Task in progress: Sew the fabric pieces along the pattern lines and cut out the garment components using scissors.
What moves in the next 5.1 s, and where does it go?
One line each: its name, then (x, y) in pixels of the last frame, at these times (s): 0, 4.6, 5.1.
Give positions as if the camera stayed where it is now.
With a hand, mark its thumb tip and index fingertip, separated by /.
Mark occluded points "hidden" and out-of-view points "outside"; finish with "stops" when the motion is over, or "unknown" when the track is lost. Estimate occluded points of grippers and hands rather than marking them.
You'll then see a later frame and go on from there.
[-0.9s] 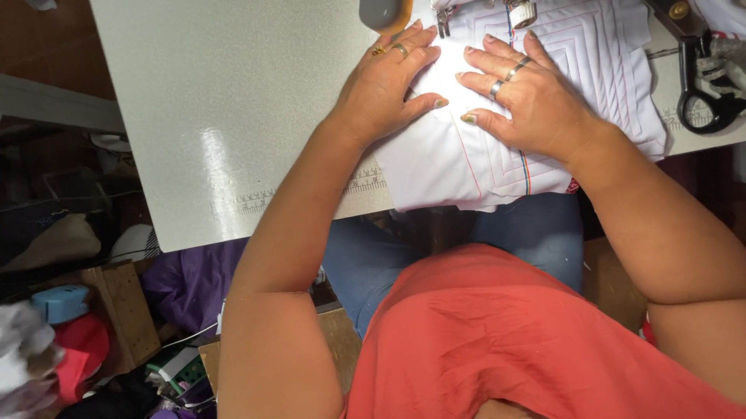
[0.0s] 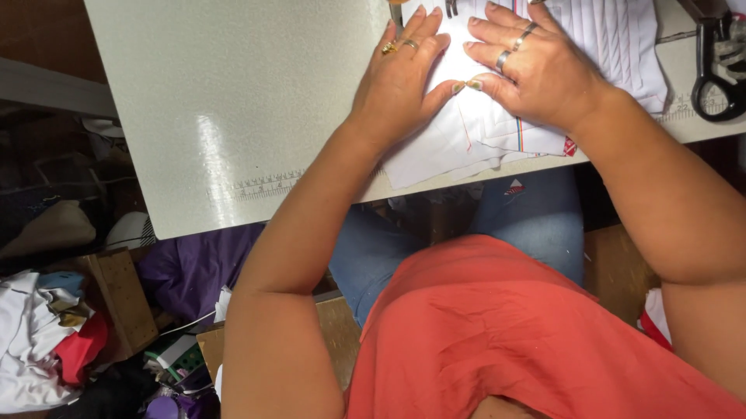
white fabric piece with red stitching: (519, 76) (388, 6) (261, 76)
left hand: (461, 83)/(447, 46) outside (204, 107)/(183, 107)

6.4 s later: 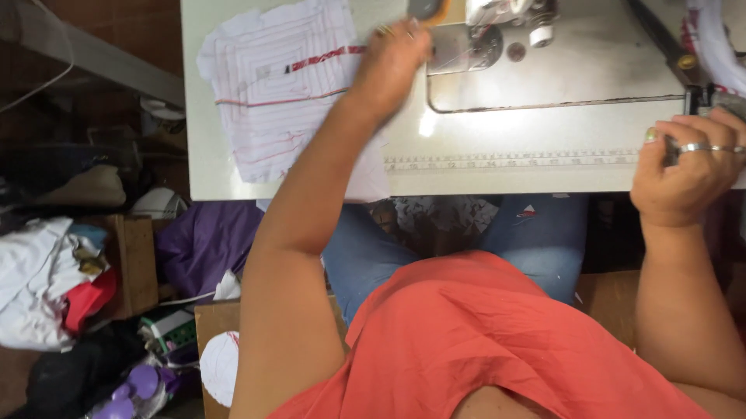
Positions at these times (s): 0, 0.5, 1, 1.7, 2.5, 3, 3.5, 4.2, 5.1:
white fabric piece with red stitching: (289, 95) (289, 126) (289, 139) (289, 139) (289, 139) (292, 140) stops
large black-handled tailor's scissors: (690, 76) hidden hidden (417, 201) (404, 196) (386, 209) (391, 198) (387, 204) (414, 231)
left hand: (425, 40)/(443, 40) (371, 155)/(327, 103) (329, 136)/(333, 141) (260, 135)/(267, 128) (227, 155)/(213, 160) (223, 148)/(203, 129) (293, 188)/(296, 184) (203, 207)/(206, 209) (261, 212)/(260, 192)

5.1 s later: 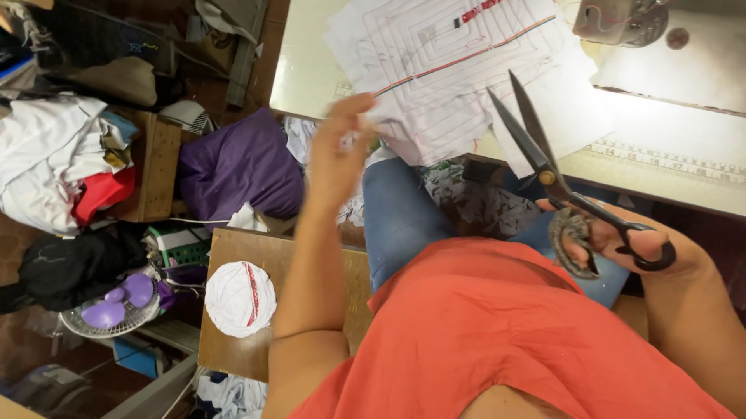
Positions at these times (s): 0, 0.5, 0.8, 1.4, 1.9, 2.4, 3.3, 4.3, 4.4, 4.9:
white fabric piece with red stitching: (464, 61) (472, 88) (548, 143) (441, 61) (475, 59) (461, 78) (493, 94) (488, 93) (488, 91) (481, 84)
large black-handled tailor's scissors: (555, 186) (683, 197) (691, 241) (668, 193) (714, 180) (671, 184) (583, 190) (593, 187) (591, 173) (605, 205)
left hand: (378, 128)/(381, 108) (510, 163)/(531, 154) outside (500, 186)/(496, 111) (469, 125)/(523, 85) (426, 14)/outside (509, 150)/(502, 74) (517, 149)/(483, 63) (517, 150)/(484, 64) (501, 145)/(508, 49)
right hand: (640, 234)/(541, 200) (739, 281)/(658, 206) (722, 277)/(655, 217) (703, 261)/(662, 205) (739, 226)/(696, 197) unknown

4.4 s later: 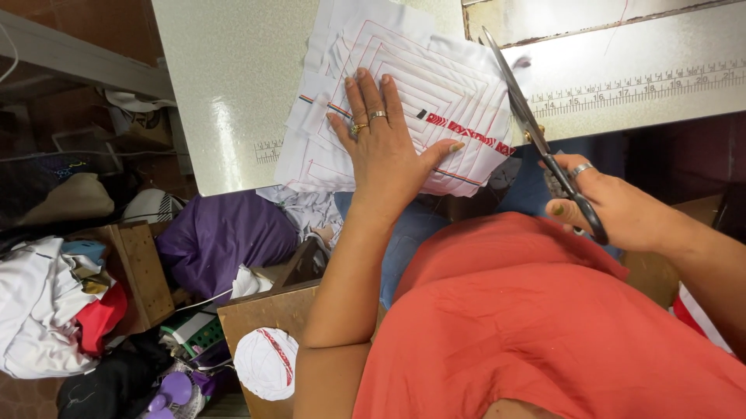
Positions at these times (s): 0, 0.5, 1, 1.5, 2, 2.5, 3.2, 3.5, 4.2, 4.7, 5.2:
white fabric piece with red stitching: (399, 105) (389, 101) (389, 100) (396, 99) (397, 101) (398, 101) (402, 101) (401, 102) (405, 98) (414, 105) (405, 105)
large black-handled tailor's scissors: (539, 140) (565, 167) (548, 147) (548, 147) (544, 151) (552, 152) (551, 152) (534, 125) (544, 136) (551, 156) (543, 140)
left hand: (456, 144)/(384, 77) (438, 147)/(402, 52) (463, 122)/(376, 54) (459, 142)/(397, 50) (462, 144)/(399, 53) (460, 150)/(404, 52) (443, 153)/(416, 53) (467, 130)/(382, 66) (449, 155)/(415, 54) (418, 40)/(453, 6) (456, 124)/(375, 79)
right hand: (549, 206)/(546, 167) (578, 229)/(572, 210) (544, 213)/(565, 165) (552, 212)/(560, 170) (539, 222)/(560, 164) (560, 212)/(568, 192) (557, 209)/(564, 194) (533, 191)/(547, 158) (548, 198)/(552, 167) (557, 216)/(563, 205) (544, 207)/(553, 163)

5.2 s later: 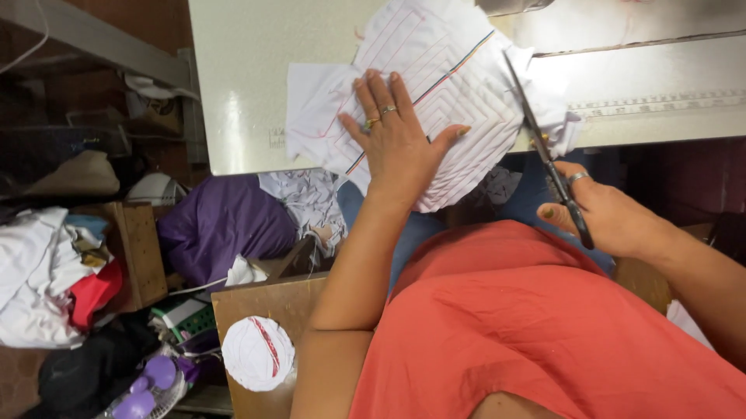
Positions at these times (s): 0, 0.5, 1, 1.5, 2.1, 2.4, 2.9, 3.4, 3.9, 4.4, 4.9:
large black-handled tailor's scissors: (544, 149) (559, 163) (555, 159) (536, 137) (538, 140) (533, 138) (550, 147) (554, 152) (536, 142) (556, 157) (556, 160)
left hand: (464, 126)/(390, 77) (462, 141)/(405, 65) (456, 148)/(409, 63) (448, 154)/(417, 63) (483, 142)/(412, 79) (481, 145)/(410, 80) (472, 165)/(417, 84) (455, 163)/(420, 89) (440, 130)/(362, 82) (440, 136)/(369, 72) (427, 145)/(387, 53)
right hand: (541, 211)/(552, 172) (570, 227)/(566, 200) (558, 217)/(565, 199) (542, 198)/(545, 178) (543, 198)/(553, 211) (532, 192)/(535, 173) (557, 200)/(558, 199) (560, 208)/(566, 195) (549, 201)/(547, 175) (569, 219)/(572, 194) (563, 218)/(573, 188)

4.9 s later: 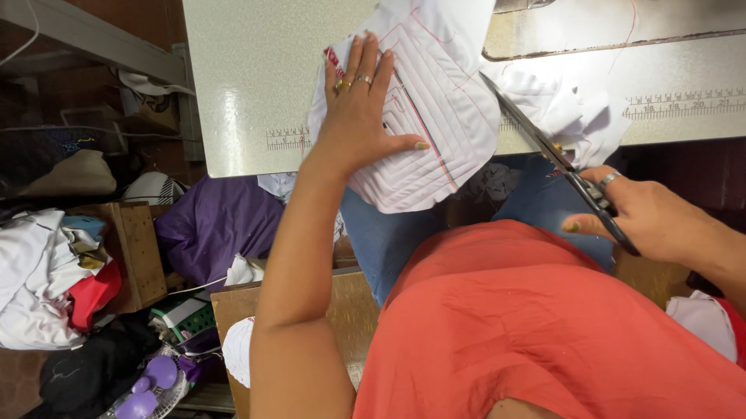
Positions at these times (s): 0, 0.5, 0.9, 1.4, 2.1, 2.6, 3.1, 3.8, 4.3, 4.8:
white fabric piece with red stitching: (408, 107) (404, 110) (406, 116) (407, 122) (396, 124) (392, 124) (390, 123) (377, 117) stops
large black-handled tailor's scissors: (559, 161) (540, 148) (543, 156) (534, 154) (532, 160) (513, 136) (528, 145) (531, 141) (516, 120) (506, 113)
left hand: (428, 146)/(387, 52) (449, 130)/(367, 64) (448, 146)/(382, 63) (450, 159)/(391, 69) (429, 158)/(405, 70) (446, 142)/(366, 84) (441, 150)/(376, 68) (420, 154)/(378, 59) (437, 142)/(360, 74) (434, 142)/(360, 70)
right hand: (566, 221)/(576, 189) (546, 210)/(554, 185) (557, 221)/(559, 180) (543, 211)/(555, 201) (546, 219)/(557, 218) (518, 191)/(534, 192) (535, 201)/(544, 190) (539, 196)/(546, 178) (522, 179)/(543, 142) (520, 173)/(533, 146)

